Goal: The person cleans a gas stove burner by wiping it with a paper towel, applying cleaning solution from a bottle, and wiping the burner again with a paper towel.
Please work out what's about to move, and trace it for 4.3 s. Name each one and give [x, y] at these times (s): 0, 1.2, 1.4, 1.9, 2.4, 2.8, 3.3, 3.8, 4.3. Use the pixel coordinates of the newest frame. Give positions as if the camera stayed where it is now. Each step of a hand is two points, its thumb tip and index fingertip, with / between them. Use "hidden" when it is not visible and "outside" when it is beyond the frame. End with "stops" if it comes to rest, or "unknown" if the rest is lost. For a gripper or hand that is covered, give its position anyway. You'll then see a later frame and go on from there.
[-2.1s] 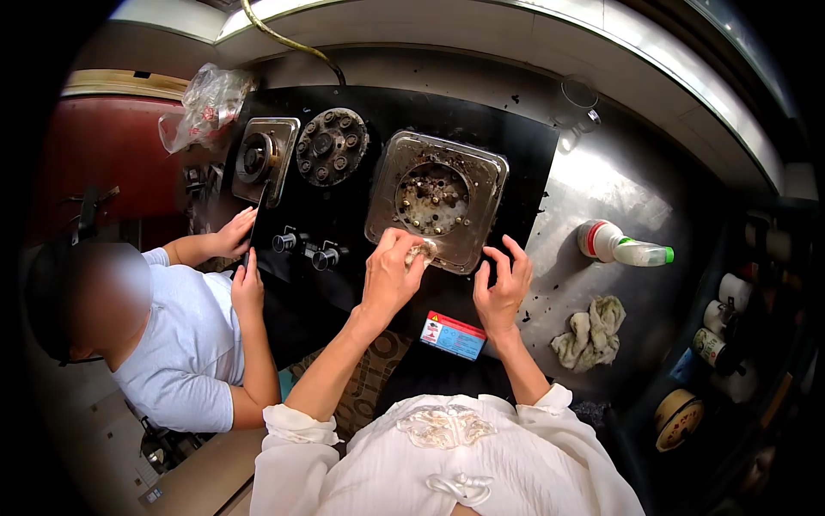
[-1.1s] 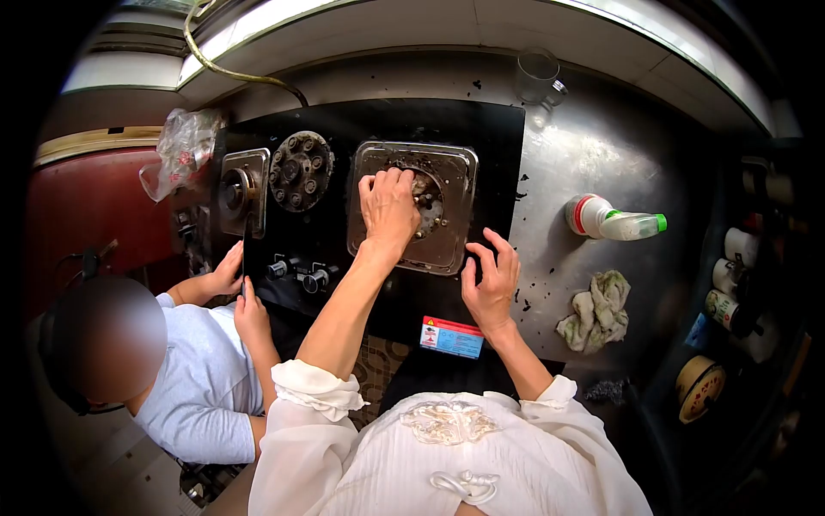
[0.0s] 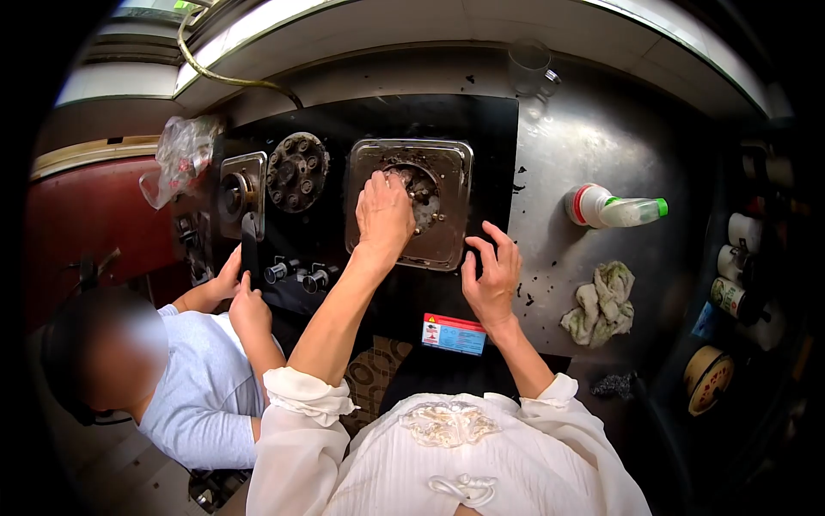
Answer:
crumpled white paper towel: [393, 175] [364, 175] [374, 171] [385, 179] [394, 186] [390, 180] [397, 184] [384, 183] [361, 188]
left hand: [404, 201]/[395, 183] [351, 187]/[362, 172] [359, 183]/[366, 167] [394, 200]/[393, 189] [394, 197]/[394, 181] [403, 207]/[395, 176] [393, 200]/[389, 180] [386, 183]/[385, 176] [361, 175]/[361, 174]

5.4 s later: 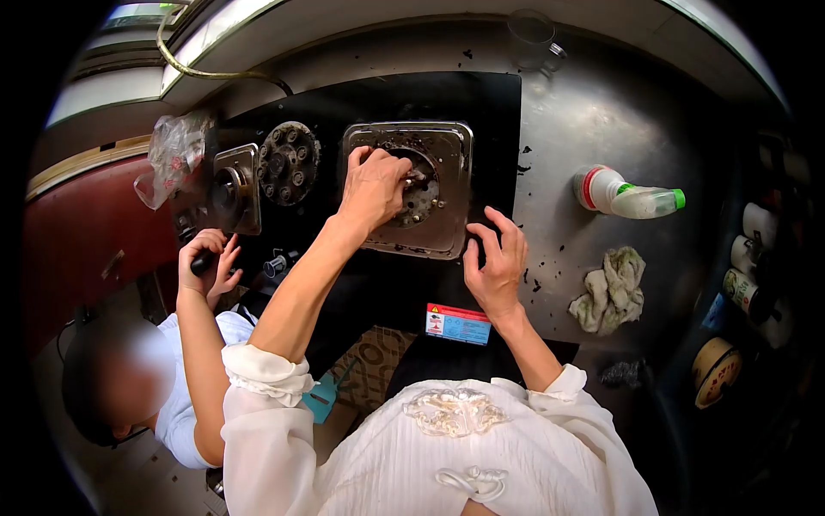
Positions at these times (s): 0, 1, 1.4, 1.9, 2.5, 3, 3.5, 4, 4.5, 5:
crumpled white paper towel: [410, 174] [396, 167] [406, 170] [335, 194] [337, 201] [342, 178] [350, 205] [415, 233] [401, 254] [339, 184]
left hand: [399, 178]/[404, 173] [381, 179]/[386, 166] [390, 177]/[399, 166] [342, 197]/[331, 194] [341, 202]/[328, 202] [345, 183]/[332, 184] [344, 217]/[337, 202] [403, 255]/[391, 245] [390, 278]/[403, 247] [341, 189]/[331, 191]
right hand: [476, 242]/[473, 227] [475, 242]/[473, 228] [474, 242]/[472, 227] [474, 243]/[470, 228] [474, 242]/[469, 227] [475, 242]/[472, 227] [462, 244]/[463, 226] [440, 251]/[442, 250] [413, 302]/[400, 290] [466, 253]/[474, 219]

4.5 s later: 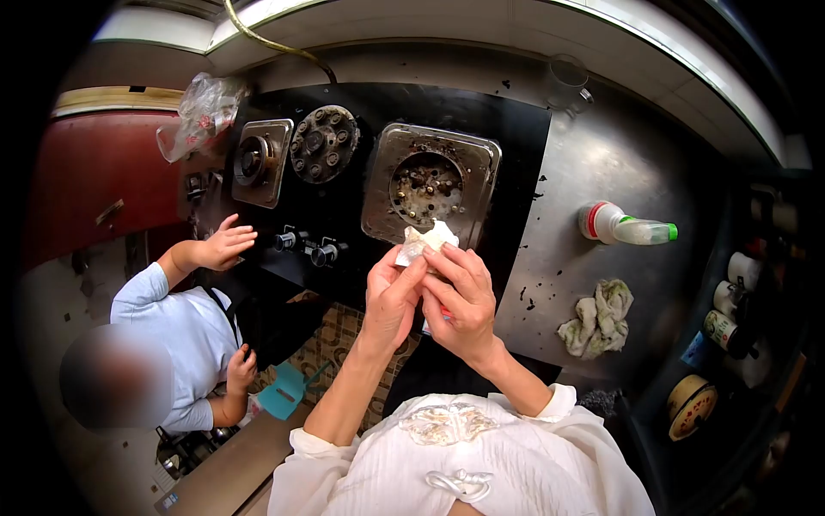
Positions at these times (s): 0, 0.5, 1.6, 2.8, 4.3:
crumpled white paper towel: [427, 241] [376, 171] [407, 185] [422, 171] [442, 180]
left hand: [415, 259]/[428, 237] [376, 176]/[367, 175] [400, 190]/[397, 187] [400, 174]/[407, 168] [422, 184]/[427, 182]
right hand: [429, 288]/[422, 273] [477, 257]/[491, 226] unknown

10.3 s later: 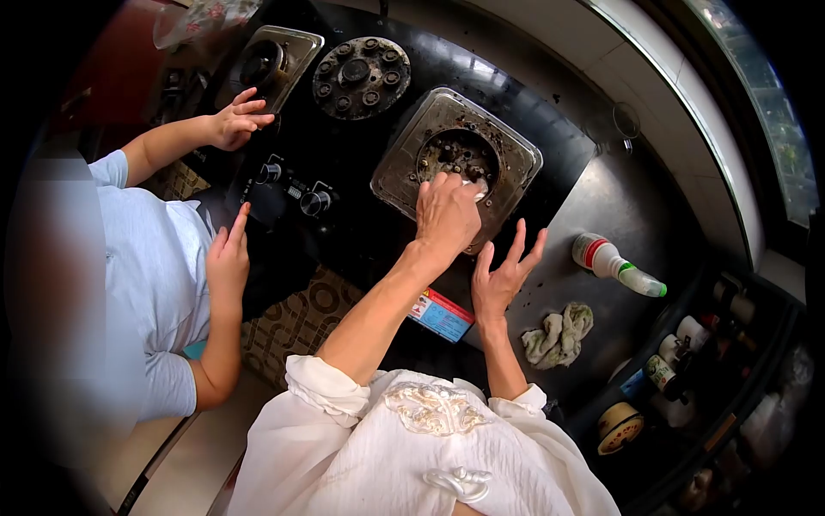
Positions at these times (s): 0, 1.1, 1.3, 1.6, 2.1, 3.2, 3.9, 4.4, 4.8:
crumpled white paper towel: [477, 190] [479, 152] [481, 154] [486, 162] [410, 142] [473, 141] [473, 138] [473, 141] [467, 115]
left hand: [465, 197]/[475, 183] [481, 186]/[489, 173] [484, 182]/[489, 174] [483, 173]/[489, 170] [412, 161]/[423, 149] [463, 156]/[466, 151] [461, 157]/[468, 152] [457, 149]/[467, 147] [464, 123]/[466, 117]

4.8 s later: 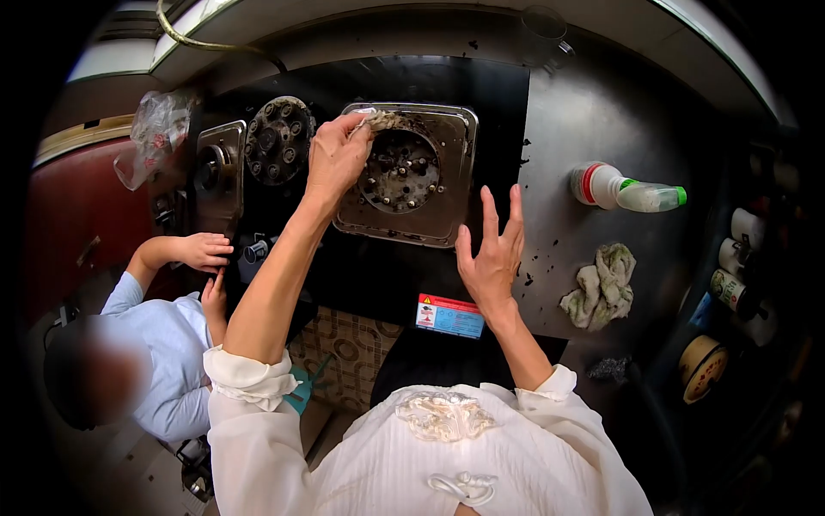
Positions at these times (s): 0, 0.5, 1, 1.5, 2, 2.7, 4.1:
crumpled white paper towel: [371, 120] [356, 130] [344, 146] [399, 137] [396, 137] [390, 138] [400, 153]
left hand: [369, 130]/[375, 122] [350, 142]/[347, 133] [343, 156]/[339, 156] [392, 141]/[396, 136] [392, 154]/[402, 149] [383, 145]/[391, 141] [388, 154]/[405, 144]

